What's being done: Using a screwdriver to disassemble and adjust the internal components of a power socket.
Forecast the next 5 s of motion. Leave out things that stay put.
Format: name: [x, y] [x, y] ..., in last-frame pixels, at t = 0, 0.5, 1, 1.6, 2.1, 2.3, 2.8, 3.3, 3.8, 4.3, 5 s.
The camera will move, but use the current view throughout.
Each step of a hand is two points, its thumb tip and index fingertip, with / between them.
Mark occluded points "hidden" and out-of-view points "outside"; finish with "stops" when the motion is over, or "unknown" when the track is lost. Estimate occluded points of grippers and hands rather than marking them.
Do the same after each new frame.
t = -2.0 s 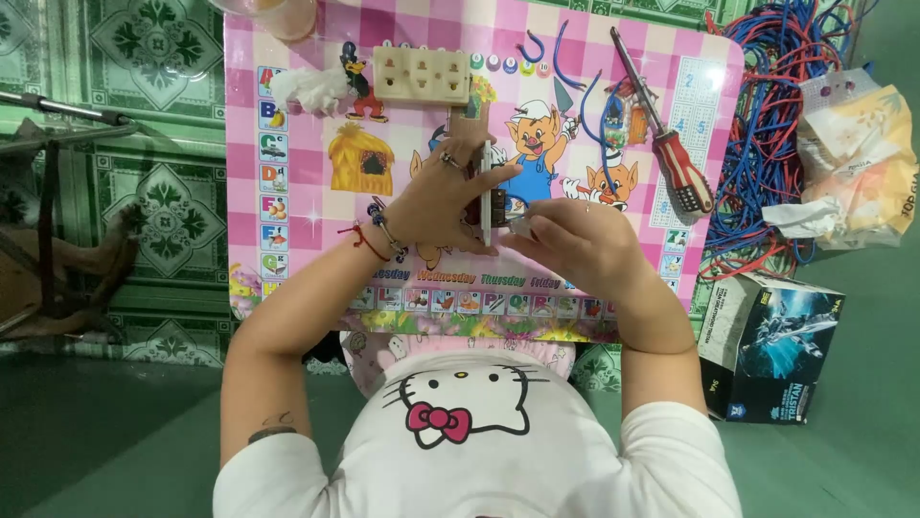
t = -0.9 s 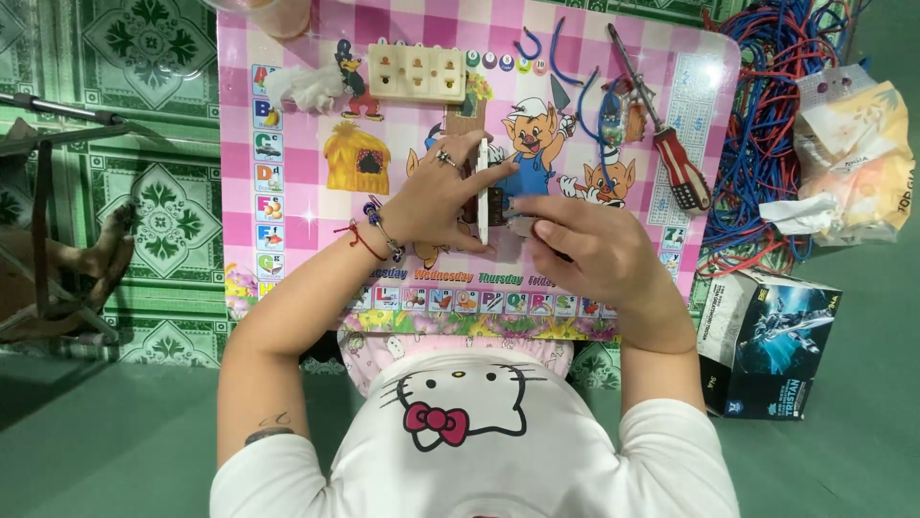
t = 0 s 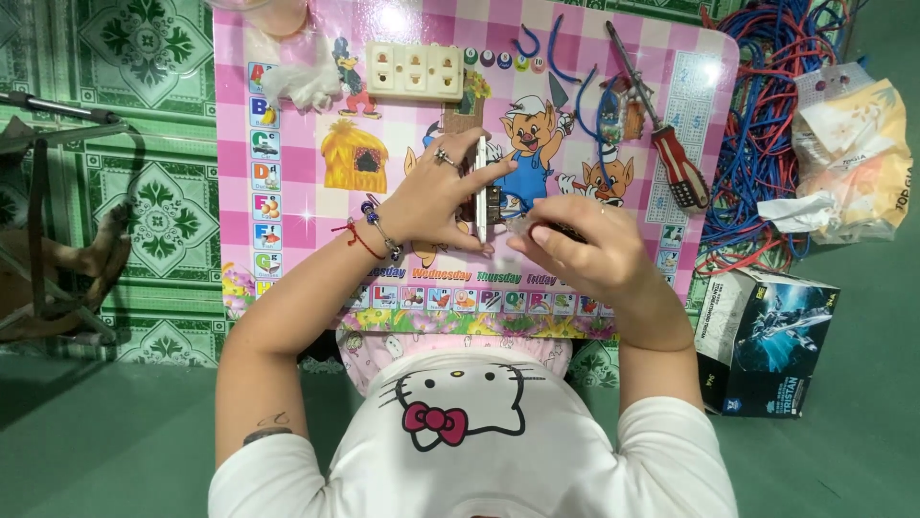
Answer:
black socket base with brass contacts: [493, 206] [494, 205] [493, 206] [494, 206] [493, 205] [494, 206] [494, 206] [495, 205] [493, 205] [493, 204] [494, 227]
white switch plate: [482, 190] [480, 190] [479, 189] [477, 190] [477, 190] [478, 190] [478, 191] [484, 189] [480, 192] [487, 192] [407, 199]
left hand: [492, 254]/[516, 160] [493, 255]/[518, 160] [493, 253]/[516, 162] [494, 254]/[518, 160] [494, 254]/[516, 162] [492, 254]/[515, 163] [493, 252]/[518, 160] [493, 255]/[516, 162] [494, 253]/[515, 160] [490, 252]/[514, 164] [409, 249]/[399, 184]
right hand: [519, 235]/[530, 237] [521, 228]/[534, 222] [523, 225]/[535, 221] [523, 220]/[543, 218] [523, 231]/[535, 236] [525, 228]/[544, 230] [525, 231]/[541, 236] [513, 234]/[542, 222] [517, 231]/[539, 238] [520, 223]/[542, 229] [647, 224]/[631, 212]

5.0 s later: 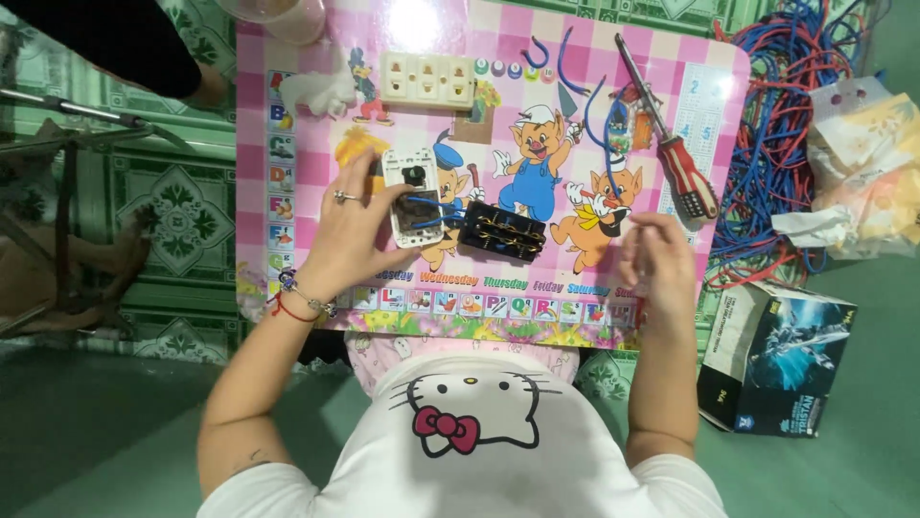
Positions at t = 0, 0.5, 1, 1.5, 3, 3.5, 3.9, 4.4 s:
cream three-outlet socket cover: [428, 81] [428, 81] [461, 130] [480, 180] [495, 240] [492, 239] [489, 233] [484, 205]
black socket base with brass contacts: [502, 232] [482, 226] [481, 222] [490, 231] [510, 216] [506, 216] [495, 207] [507, 232]
white switch plate: [414, 197] [412, 179] stops
left hand: [417, 251]/[409, 188] [413, 182]/[393, 127] [451, 161]/[471, 102] [474, 214]/[479, 142] [468, 256]/[497, 220] [465, 256]/[496, 222] [468, 253]/[496, 217] [473, 239]/[481, 176]
right hand: [655, 231]/[639, 219] [533, 219]/[526, 195] [534, 214]/[525, 199] [547, 230]/[536, 182] [510, 263]/[521, 216] [517, 268]/[523, 218] [521, 262]/[526, 202] [524, 250]/[532, 191]

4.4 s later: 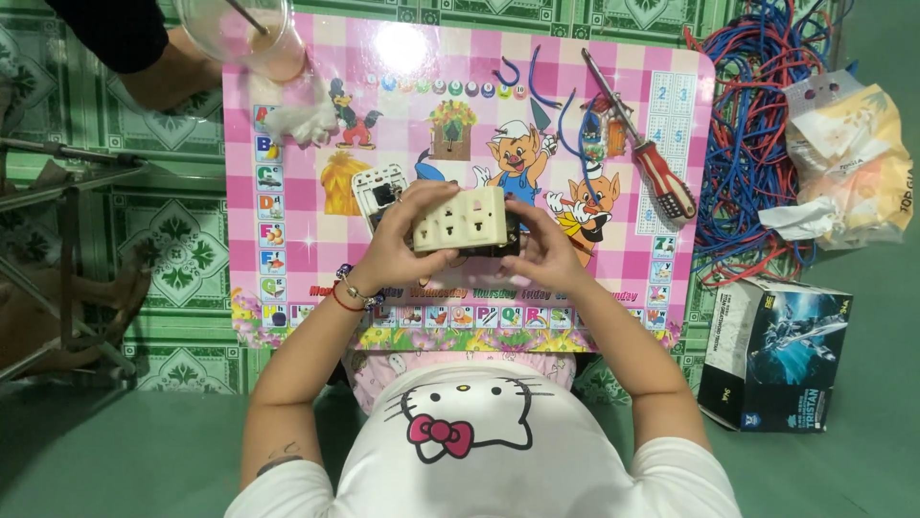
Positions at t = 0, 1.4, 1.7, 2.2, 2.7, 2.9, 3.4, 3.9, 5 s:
cream three-outlet socket cover: [459, 220] [462, 229] [462, 229] [463, 228] [462, 229] [462, 228] [461, 229] [474, 248] [478, 238]
black socket base with brass contacts: [489, 245] [512, 229] [514, 229] [515, 230] [516, 228] [516, 228] [515, 227] [494, 213] [496, 207]
left hand: [455, 253]/[457, 193] [460, 254]/[462, 201] [462, 255]/[463, 201] [461, 254]/[464, 200] [462, 253]/[463, 200] [462, 253]/[463, 199] [462, 254]/[463, 200] [472, 267]/[484, 231] [473, 256]/[486, 220]
right hand: [508, 261]/[511, 203] [512, 251]/[511, 239] [509, 253]/[511, 238] [515, 249]/[512, 237] [519, 246]/[517, 243] [519, 242]/[516, 235] [521, 246]/[515, 234] [538, 241]/[520, 217] [538, 238]/[520, 204]

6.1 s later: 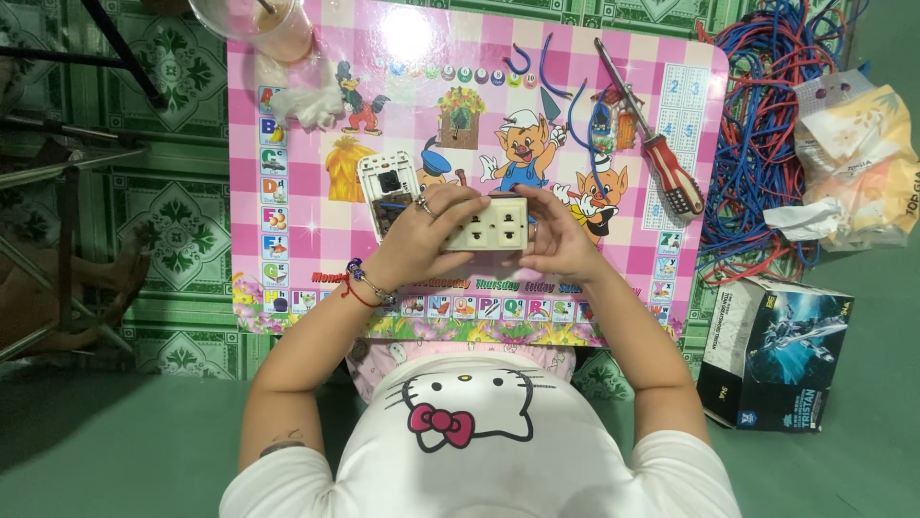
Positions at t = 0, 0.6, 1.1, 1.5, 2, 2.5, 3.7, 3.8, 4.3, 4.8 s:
cream three-outlet socket cover: [479, 224] [476, 234] [475, 236] [475, 245] [475, 243] [474, 242] [472, 230] [472, 231] [478, 232] [493, 216]
black socket base with brass contacts: [500, 196] [503, 207] [522, 235] [523, 249] [522, 247] [521, 244] hidden hidden hidden [444, 224]
left hand: [477, 247]/[488, 205] [478, 256]/[484, 213] [486, 266]/[485, 209] [487, 274]/[485, 221] [487, 270]/[486, 220] [485, 267]/[485, 220] [484, 266]/[491, 200] [485, 267]/[491, 201] [492, 263]/[494, 205] [444, 215]/[455, 179]
right hand: [520, 266]/[519, 188] [513, 266]/[517, 201] [503, 268]/[515, 209] [500, 275]/[516, 219] [498, 267]/[515, 214] [500, 269]/[513, 211] [505, 248]/[510, 192] [504, 246]/[508, 193] [493, 250]/[496, 205] [523, 212]/[504, 201]

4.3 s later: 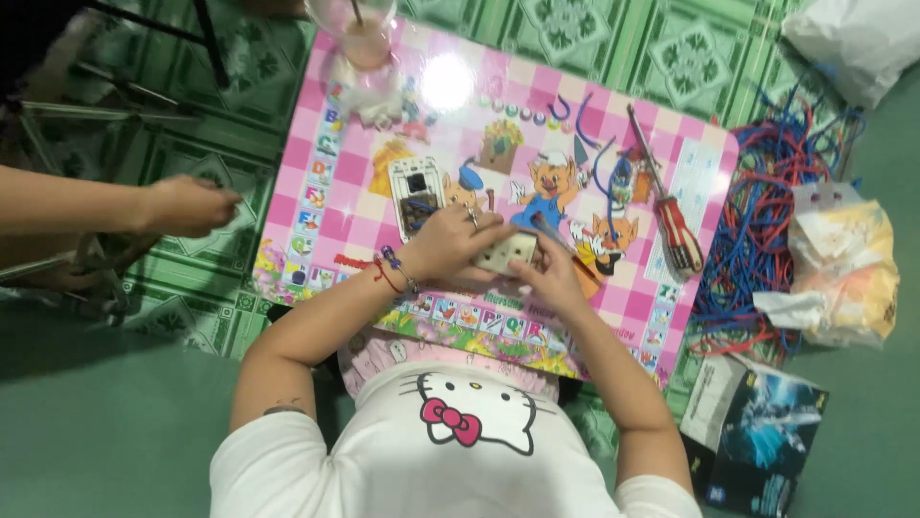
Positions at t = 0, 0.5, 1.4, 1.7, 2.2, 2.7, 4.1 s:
cream three-outlet socket cover: [497, 250] [514, 238] [517, 237] [516, 237] [516, 239] [516, 240] [509, 236]
left hand: [505, 280]/[518, 227] [469, 229]/[487, 198] [496, 260]/[496, 208] [493, 259]/[494, 212] [494, 262]/[495, 213] [492, 265]/[493, 214] [486, 180]/[489, 175]
right hand: [507, 269]/[517, 231] [543, 239]/[525, 228] [562, 229]/[530, 224] [561, 228]/[529, 222] [560, 230]/[531, 222] [558, 230]/[529, 227] [548, 231]/[525, 225]

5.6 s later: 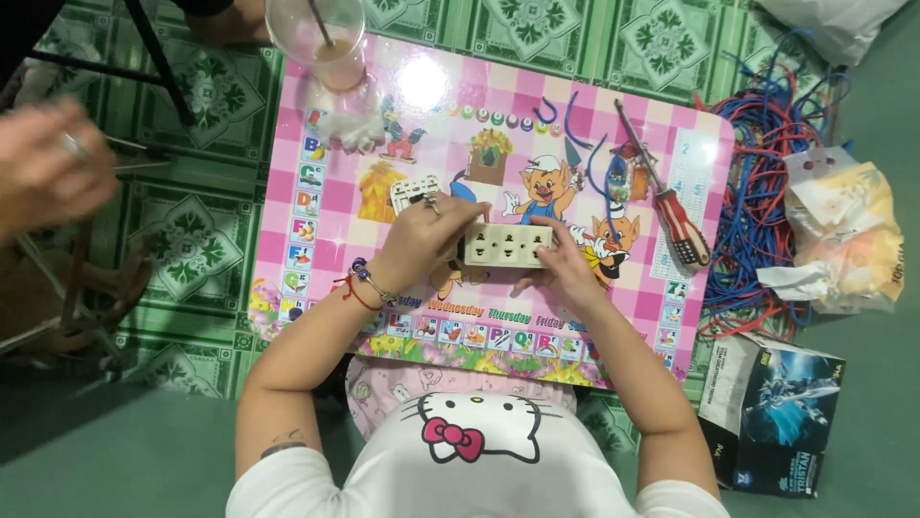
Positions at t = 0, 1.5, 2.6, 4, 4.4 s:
large screwdriver with red and white handle: [667, 200] [667, 200] [667, 200] [667, 200] [733, 219]
left hand: [468, 218]/[484, 210] [496, 246]/[501, 242] [492, 249]/[492, 247] [485, 262]/[490, 248] [485, 261]/[490, 240]
right hand: [540, 254]/[530, 226] [538, 253]/[530, 223] [539, 250]/[531, 222] [656, 247]/[707, 223] [804, 254]/[834, 249]

